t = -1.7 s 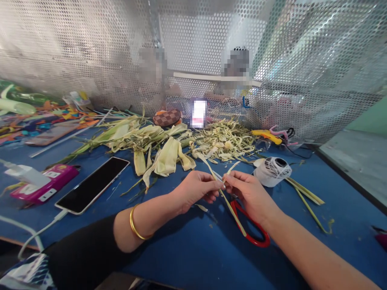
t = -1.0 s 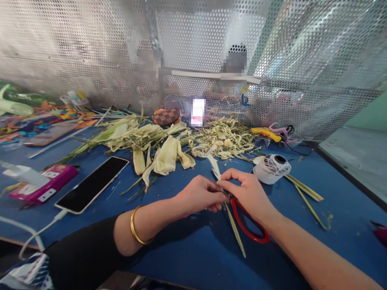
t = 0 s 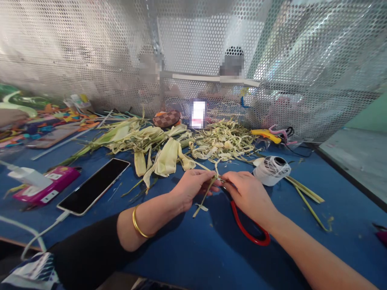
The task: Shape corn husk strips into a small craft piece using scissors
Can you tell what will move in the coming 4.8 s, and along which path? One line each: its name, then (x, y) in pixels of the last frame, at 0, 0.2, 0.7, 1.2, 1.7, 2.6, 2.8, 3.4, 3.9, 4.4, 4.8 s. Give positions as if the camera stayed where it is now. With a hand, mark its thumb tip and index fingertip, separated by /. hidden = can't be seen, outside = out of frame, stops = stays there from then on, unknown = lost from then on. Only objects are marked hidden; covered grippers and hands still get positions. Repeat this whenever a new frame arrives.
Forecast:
woven corn husk strips: (217, 176) (221, 173) (223, 172) (219, 182) (215, 182) (220, 198) (219, 200) (204, 174) (210, 179) (213, 178) (217, 179)
left hand: (217, 172)/(220, 179) (211, 173)/(213, 169) (205, 159)/(208, 165) (222, 180)/(221, 183) (223, 180)/(224, 187) (234, 208)/(230, 215) (230, 200)/(227, 212) (207, 171)/(214, 174) (216, 177)/(219, 180) (216, 174)/(223, 182) (217, 177)/(219, 181)
right hand: (225, 181)/(222, 184) (232, 174)/(226, 176) (235, 172)/(228, 173) (230, 175)/(222, 173) (232, 174)/(227, 181) (213, 185)/(215, 191) (222, 176)/(226, 184) (213, 197)/(210, 199) (206, 204)/(202, 202) (225, 177)/(225, 181) (220, 180)/(223, 184)

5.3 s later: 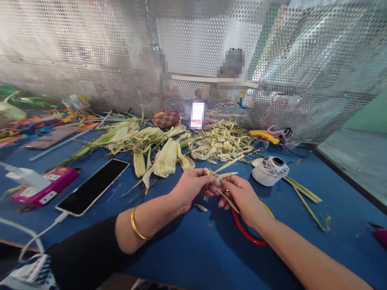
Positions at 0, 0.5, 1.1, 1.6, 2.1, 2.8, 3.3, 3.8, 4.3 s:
woven corn husk strips: (215, 178) (216, 180) (220, 185) (215, 177) (223, 182) (223, 185) (222, 197) (229, 205) (224, 194)
left hand: (219, 177)/(217, 181) (220, 182)/(217, 186) (232, 200)/(226, 198) (225, 179)/(217, 187) (230, 188)/(223, 196) (232, 191)/(226, 195) (239, 210)/(227, 212) (238, 218)/(227, 221) (237, 206)/(228, 212)
right hand: (218, 181)/(220, 185) (221, 184)/(216, 188) (222, 181)/(223, 187) (225, 186)/(216, 187) (232, 174)/(229, 180) (228, 183)/(230, 193) (221, 190)/(222, 195) (224, 175)/(228, 184) (227, 175)/(225, 178)

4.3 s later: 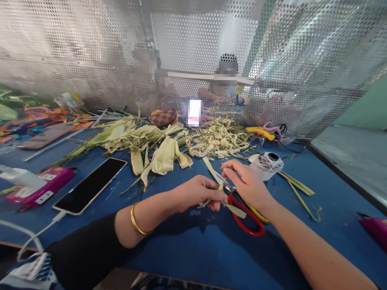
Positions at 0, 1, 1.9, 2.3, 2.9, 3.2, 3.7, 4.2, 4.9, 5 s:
woven corn husk strips: (221, 188) (213, 173) (213, 176) (213, 173) (220, 183) (219, 197) (220, 198) (217, 186) (214, 178) (212, 174)
left hand: (233, 200)/(225, 206) (224, 178)/(220, 182) (219, 178)/(220, 179) (215, 174)/(218, 175) (226, 184)/(223, 193) (235, 198)/(228, 203) (240, 209)/(231, 215) (224, 178)/(224, 193) (217, 173)/(218, 180) (213, 168)/(217, 177)
right hand: (223, 171)/(222, 174) (212, 194)/(207, 191) (204, 217)/(201, 213) (225, 183)/(217, 182) (222, 169)/(230, 181) (221, 174)/(224, 181) (212, 184)/(219, 188) (232, 164)/(231, 171) (220, 189)/(229, 201) (221, 183)/(226, 192)

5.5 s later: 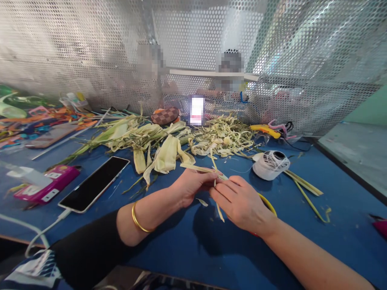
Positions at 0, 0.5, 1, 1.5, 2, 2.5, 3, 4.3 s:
woven corn husk strips: (215, 173) (215, 171) (216, 173) (228, 168) (221, 175) (219, 180) (218, 176) (220, 187)
left hand: (223, 176)/(221, 176) (217, 167)/(221, 174) (224, 173)/(222, 176) (211, 167)/(217, 164) (228, 177)/(226, 181) (228, 182)/(222, 189) (222, 173)/(220, 182) (227, 187)/(222, 192)
right hand: (216, 195)/(209, 192) (225, 181)/(220, 173) (221, 178)/(223, 186) (235, 170)/(230, 173) (228, 177)/(223, 179) (224, 179)/(225, 185) (217, 194)/(207, 188) (225, 178)/(225, 185)

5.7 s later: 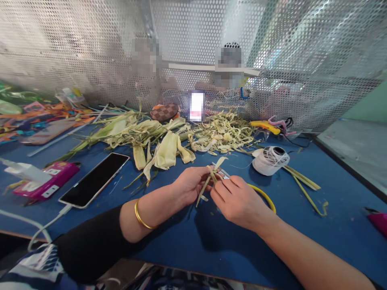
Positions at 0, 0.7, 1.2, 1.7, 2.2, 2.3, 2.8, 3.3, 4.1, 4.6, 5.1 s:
woven corn husk strips: (212, 172) (214, 171) (222, 174) (219, 170) (217, 169) (223, 174) (224, 176) (219, 170) (222, 171) (224, 175) (225, 176)
left hand: (215, 168)/(220, 173) (219, 169)/(219, 177) (225, 169)/(224, 181) (225, 170)/(221, 177) (223, 172)/(216, 174) (223, 175)/(219, 177) (226, 177)/(226, 181) (223, 172)/(219, 174) (227, 177)/(222, 176) (227, 177)/(222, 177) (226, 180)/(222, 179)
right hand: (215, 192)/(215, 193) (211, 193)/(207, 196) (229, 175)/(233, 179) (224, 175)/(226, 176) (224, 179)/(218, 181) (225, 174)/(222, 176) (226, 171)/(233, 180) (229, 175)/(222, 176) (226, 169)/(228, 177) (229, 176)/(230, 182) (230, 178)/(231, 183)

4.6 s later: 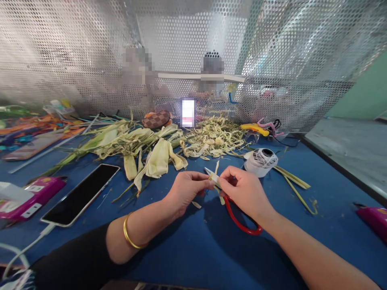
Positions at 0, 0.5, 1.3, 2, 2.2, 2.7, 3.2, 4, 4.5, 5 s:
woven corn husk strips: (215, 180) (216, 181) (215, 182) (213, 181) (217, 188) (221, 199) (221, 204) (218, 191) (213, 184) (208, 176)
left hand: (218, 182)/(213, 183) (217, 186)/(214, 185) (214, 187)/(214, 186) (220, 190)/(216, 188) (219, 195)/(216, 194) (222, 208)/(221, 206) (227, 213)/(220, 215) (230, 201)/(221, 205) (224, 189)/(217, 195) (217, 179)/(213, 179)
right hand: (220, 181)/(222, 187) (221, 183)/(223, 188) (216, 182)/(218, 187) (214, 180)/(216, 177) (215, 180)/(216, 185) (213, 183)/(219, 190) (220, 166)/(221, 177) (218, 175)/(214, 174) (225, 175)/(219, 173) (211, 195)/(207, 195)

